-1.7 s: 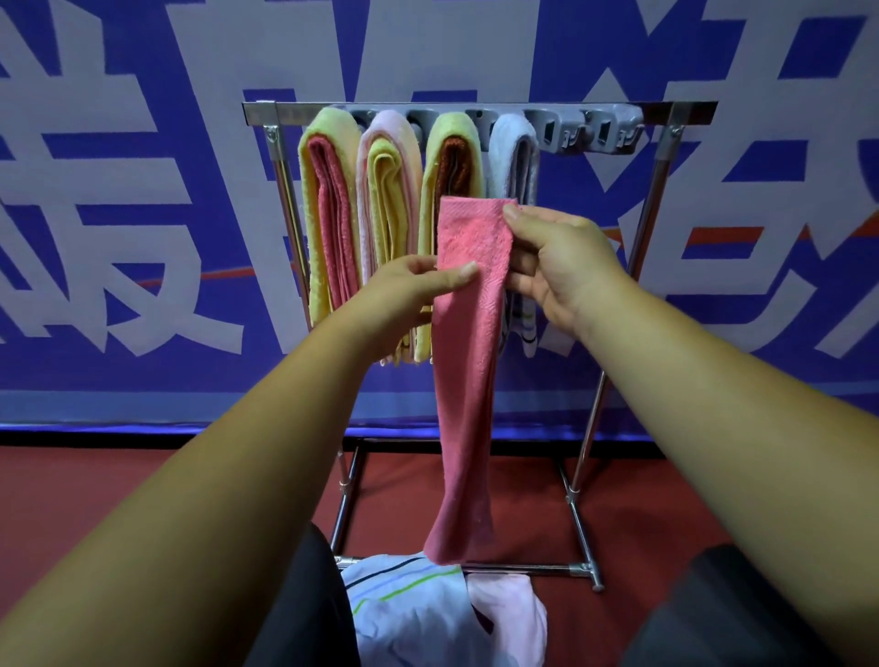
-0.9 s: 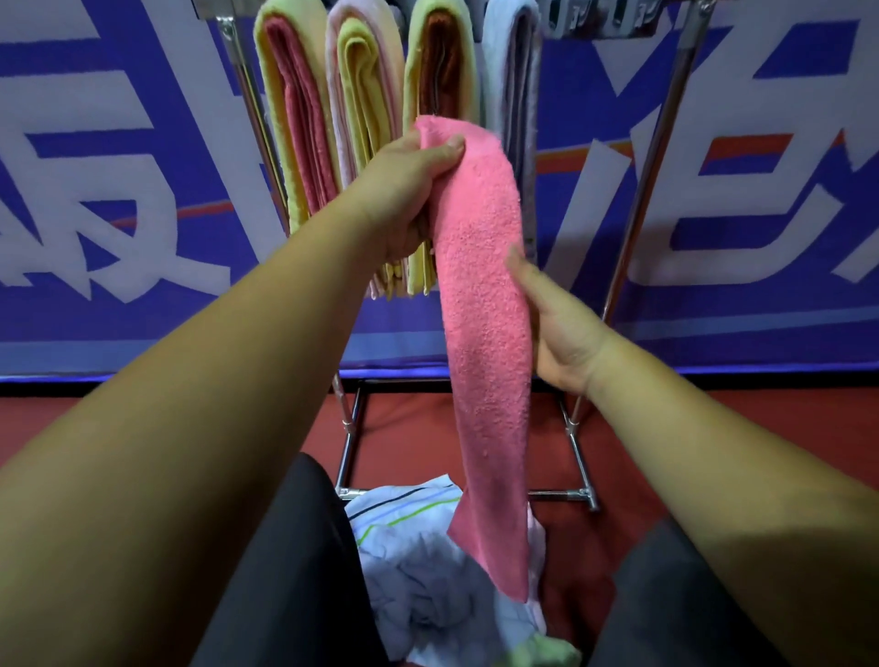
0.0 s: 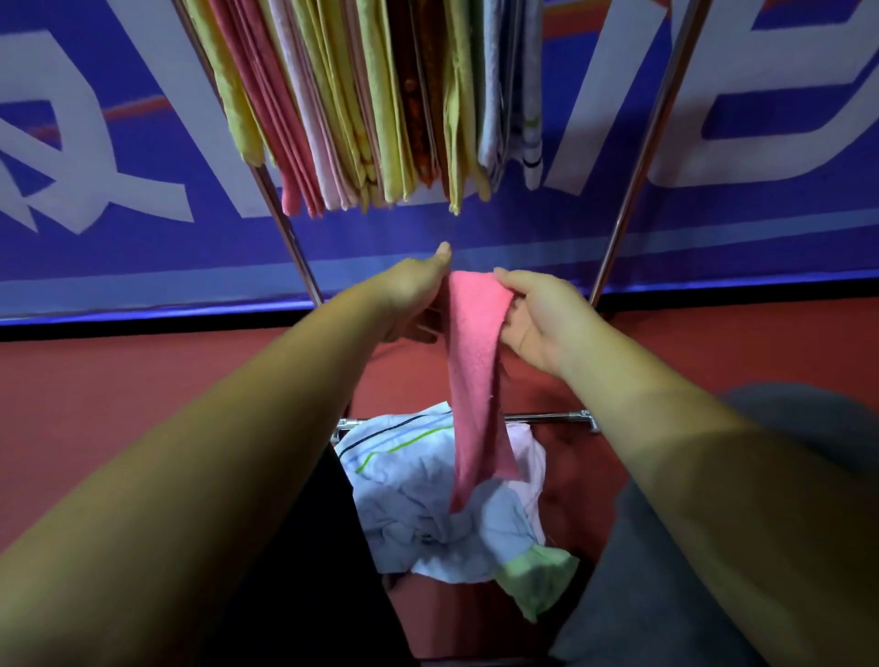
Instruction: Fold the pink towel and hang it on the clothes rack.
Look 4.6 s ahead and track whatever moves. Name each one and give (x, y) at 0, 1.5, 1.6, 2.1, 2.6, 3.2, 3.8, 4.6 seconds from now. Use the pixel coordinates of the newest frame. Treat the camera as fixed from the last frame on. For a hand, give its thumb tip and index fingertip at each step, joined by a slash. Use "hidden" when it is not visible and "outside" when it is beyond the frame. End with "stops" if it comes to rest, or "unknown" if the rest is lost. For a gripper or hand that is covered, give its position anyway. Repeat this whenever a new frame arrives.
pink towel: (475, 351) (497, 260) (494, 267) (470, 271) (526, 111) outside outside outside
left hand: (451, 250)/(456, 298) (446, 262)/(444, 247) (465, 253)/(462, 237) (455, 219)/(432, 227) (482, 117)/(431, 108) outside outside outside
right hand: (493, 284)/(480, 282) (515, 294)/(527, 270) (503, 293)/(517, 296) (448, 293)/(457, 289) (590, 119)/(558, 121) outside outside outside

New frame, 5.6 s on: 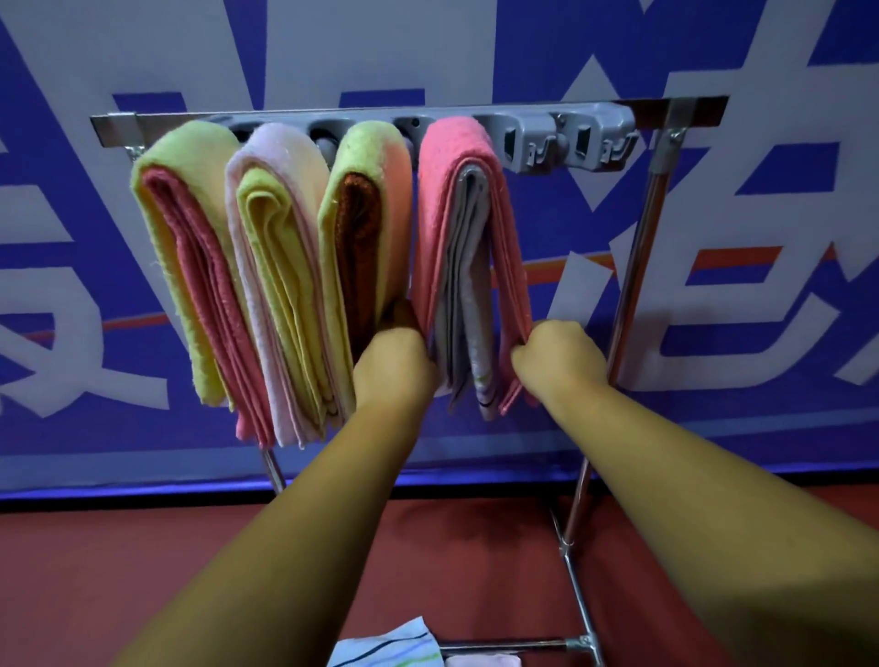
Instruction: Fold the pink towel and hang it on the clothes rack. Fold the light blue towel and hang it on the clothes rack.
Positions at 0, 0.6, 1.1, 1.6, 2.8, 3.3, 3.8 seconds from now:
pink towel: (439, 220) (436, 234) (448, 259) stops
left hand: (423, 351)/(399, 318) (422, 381)/(405, 362) (459, 454)/(439, 474) (440, 592)/(435, 610) outside outside (447, 625)/(452, 631)
right hand: (521, 342)/(532, 351) (480, 382)/(489, 367) (496, 467)/(512, 457) (478, 587)/(480, 601) outside outside (453, 650)/(462, 665)

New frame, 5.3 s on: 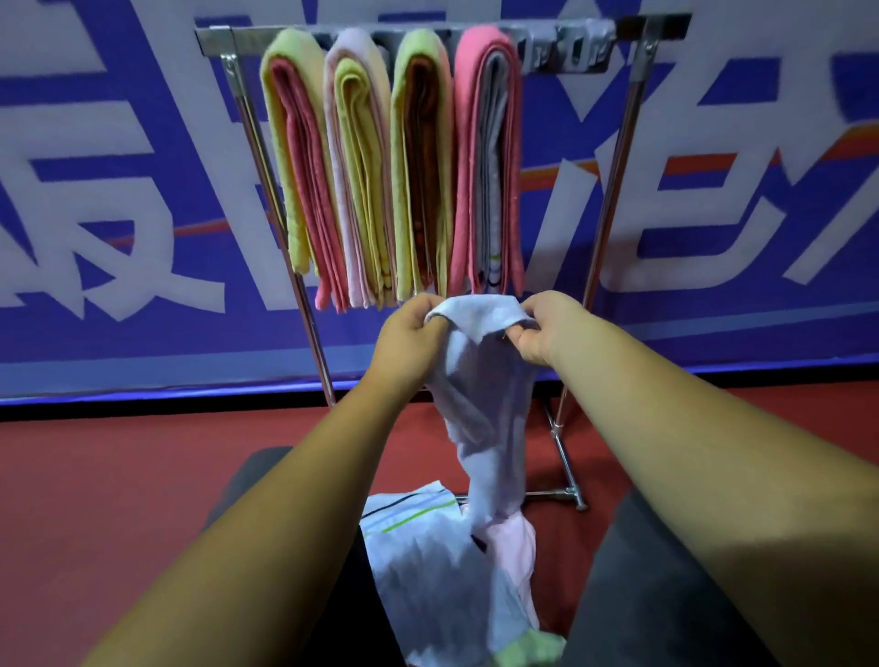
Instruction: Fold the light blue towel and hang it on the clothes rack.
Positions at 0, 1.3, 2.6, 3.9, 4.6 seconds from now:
light blue towel: (488, 399) (431, 252) (397, 228) (457, 237) (466, 208)
left hand: (442, 321)/(451, 324) (356, 116)/(341, 139) (403, 72)/(435, 31) (377, 92)/(398, 77) (387, 1)/outside
right hand: (521, 327)/(508, 318) (544, 0)/(540, 28) (443, 44)/(441, 44) (509, 22)/(517, 35) outside

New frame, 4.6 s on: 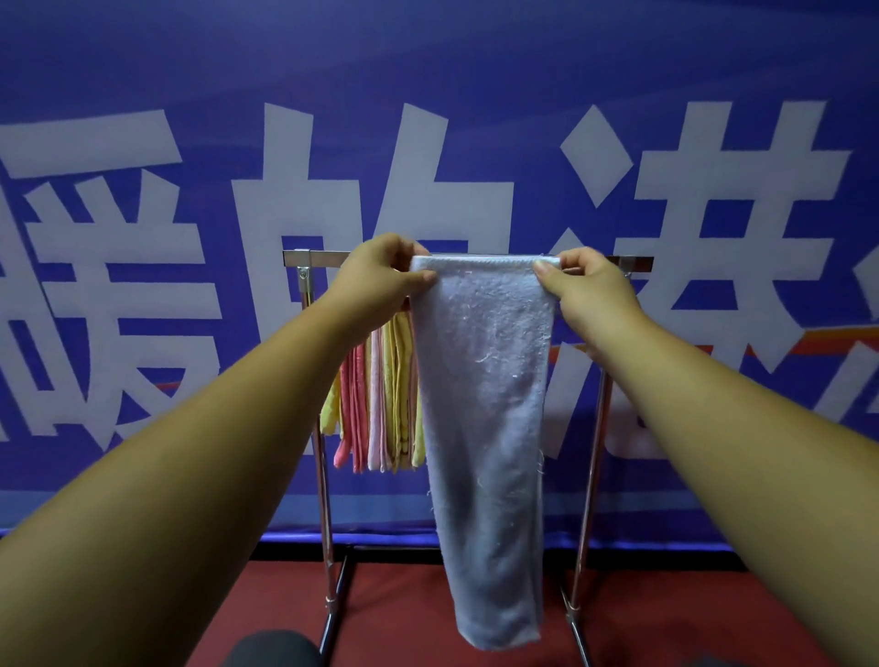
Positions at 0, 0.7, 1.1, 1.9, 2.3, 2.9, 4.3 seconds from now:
light blue towel: (486, 447) (458, 519) (464, 552) (460, 574) (456, 566) (467, 538) (467, 574)
left hand: (432, 274)/(426, 262) (414, 344)/(413, 346) (430, 433)/(424, 433) (451, 517)/(464, 491) (436, 512)/(447, 485) (465, 476)/(474, 475) (434, 560)/(447, 566)
right hand: (540, 259)/(544, 270) (507, 350)/(509, 348) (487, 432)/(491, 426) (460, 505)/(462, 487) (468, 496)/(464, 482) (490, 459)/(474, 462) (488, 530)/(475, 526)

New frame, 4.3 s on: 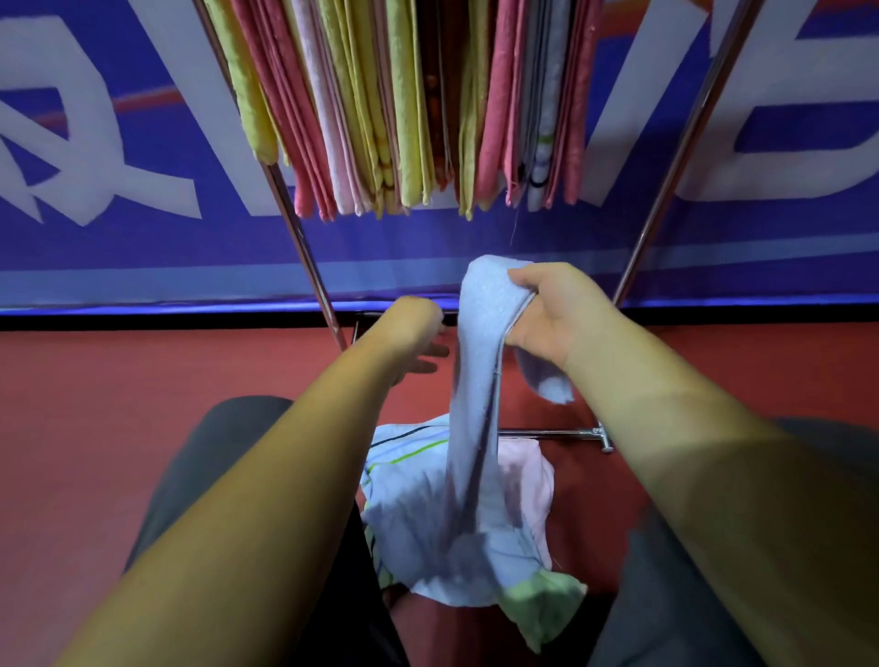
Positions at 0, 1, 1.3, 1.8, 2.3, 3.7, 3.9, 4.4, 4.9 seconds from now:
light blue towel: (481, 337) (499, 263) (502, 258) (507, 278) (507, 276) outside outside (646, 6) outside
left hand: (439, 324)/(456, 329) (506, 334)/(476, 341) (474, 338)/(464, 332) (452, 273)/(450, 263) (512, 135)/(496, 148) outside outside outside (622, 47)/(612, 50)
right hand: (511, 287)/(493, 283) (520, 259)/(519, 254) (512, 252)/(522, 261) (568, 305)/(550, 288) (514, 255)/(568, 255) outside outside outside (661, 41)/(668, 55)

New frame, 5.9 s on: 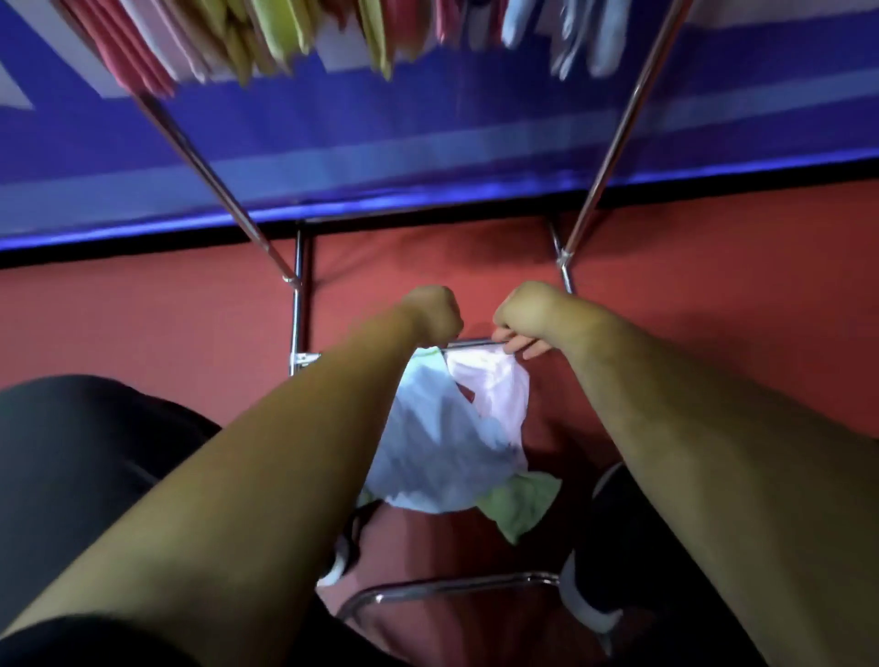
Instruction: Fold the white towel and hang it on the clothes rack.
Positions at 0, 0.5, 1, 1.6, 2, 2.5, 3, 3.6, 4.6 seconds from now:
white towel with stripes: (433, 440) (433, 440) (398, 402) (418, 417) (448, 413) (436, 384) (432, 383) (406, 446) (403, 432)
left hand: (455, 326)/(454, 330) (427, 462)/(441, 444) (426, 441)/(421, 437) (438, 406)/(455, 403) (441, 383)/(436, 363) (433, 295)/(417, 285) (394, 292)/(347, 290) (392, 299)/(392, 284) (403, 256)/(386, 251)
right hand: (501, 318)/(496, 330) (486, 438)/(486, 437) (482, 443)/(481, 441) (452, 382)/(466, 401) (477, 359)/(493, 363) (470, 286)/(464, 227) (507, 221)/(493, 234) (433, 324)/(431, 326) (416, 279)/(412, 280)

